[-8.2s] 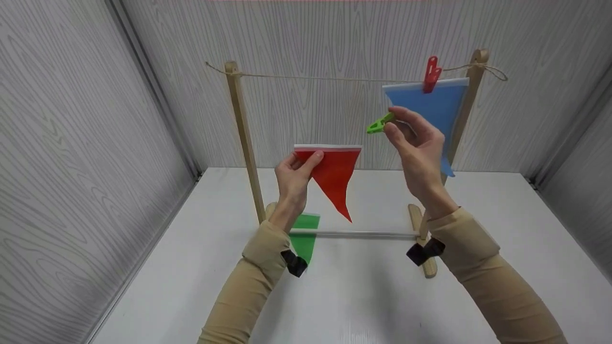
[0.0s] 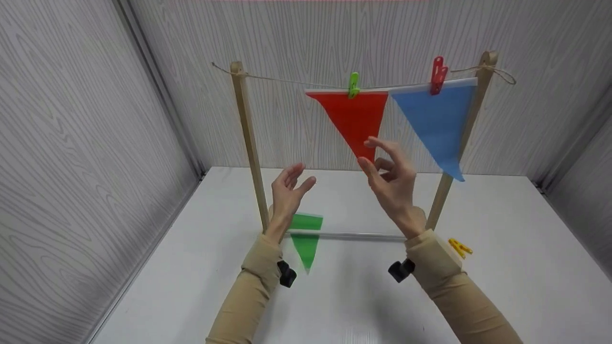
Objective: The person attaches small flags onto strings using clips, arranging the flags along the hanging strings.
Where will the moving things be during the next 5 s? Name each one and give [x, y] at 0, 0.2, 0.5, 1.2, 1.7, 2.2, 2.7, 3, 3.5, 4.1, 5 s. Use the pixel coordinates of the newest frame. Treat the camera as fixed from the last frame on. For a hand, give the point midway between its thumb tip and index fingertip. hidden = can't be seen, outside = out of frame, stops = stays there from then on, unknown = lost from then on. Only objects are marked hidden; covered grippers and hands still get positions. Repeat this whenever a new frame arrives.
green triangular flag: [306, 238] [306, 238] [306, 238] [306, 238] [306, 238] [306, 238] [309, 240] [312, 242] [324, 249] [331, 258] [332, 262]
left hand: [305, 167] [303, 184] [299, 202] [304, 228] [306, 240] [306, 244] [310, 250] [313, 254] [315, 260] [323, 259] [326, 257]
right hand: [360, 147] [355, 175] [355, 200] [353, 224] [350, 234] [350, 238] [349, 239] [349, 239] [349, 241] [346, 242] [347, 246]

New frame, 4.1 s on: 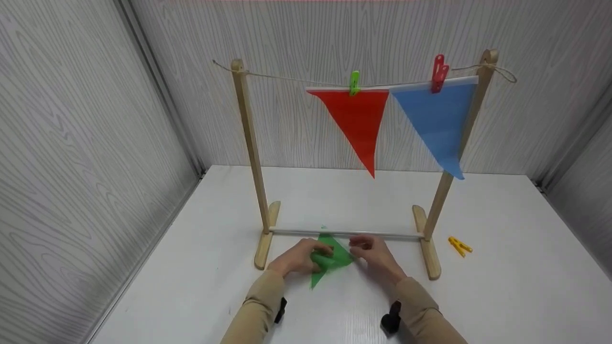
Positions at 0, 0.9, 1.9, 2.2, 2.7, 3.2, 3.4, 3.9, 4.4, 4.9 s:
green triangular flag: [331, 256] [332, 260] [334, 262] [343, 270] [343, 263] [344, 253] [343, 252] [336, 257] stops
left hand: [323, 257] [326, 255] [324, 258] [327, 257] [321, 236] [315, 231] [315, 232] [315, 233] [312, 229] [312, 229]
right hand: [346, 240] [347, 244] [346, 241] [347, 238] [348, 237] [360, 233] [376, 231] [442, 227] [459, 238] [461, 243]

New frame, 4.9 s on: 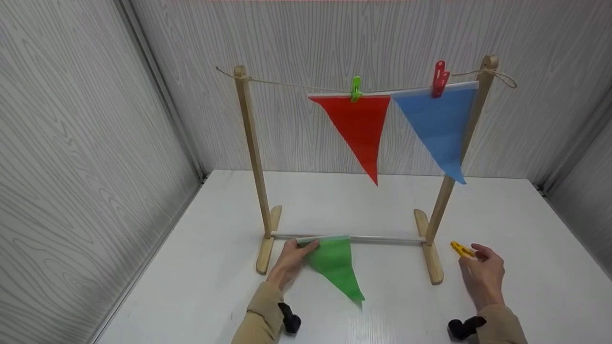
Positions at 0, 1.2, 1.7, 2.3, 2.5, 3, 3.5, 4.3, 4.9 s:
green triangular flag: [338, 262] [338, 263] [338, 263] [337, 263] [336, 263] [334, 258] [329, 244] [314, 207] [301, 184]
yellow clothespin: [463, 250] [463, 250] [464, 243] [463, 240] [463, 236] [460, 230] [459, 225] [446, 206] [421, 182]
left hand: [313, 233] [314, 234] [312, 234] [313, 234] [313, 235] [312, 232] [306, 221] [288, 187] [273, 162]
right hand: [463, 247] [463, 248] [465, 241] [467, 234] [467, 230] [467, 223] [466, 218] [454, 199] [430, 172]

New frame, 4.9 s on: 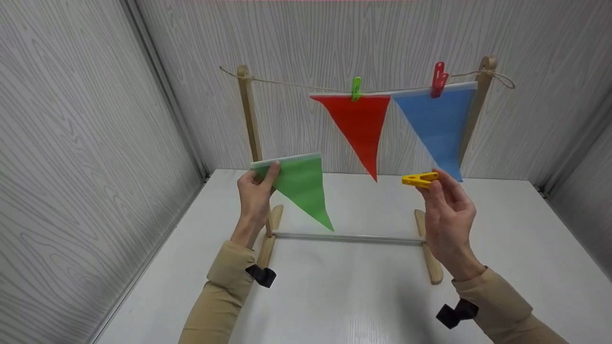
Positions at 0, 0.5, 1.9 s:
green triangular flag: [302, 183] [293, 170] [281, 128]
yellow clothespin: [420, 180] [387, 142] [302, 72]
left hand: [275, 161] [268, 144] [248, 104]
right hand: [429, 171] [394, 133] [300, 57]

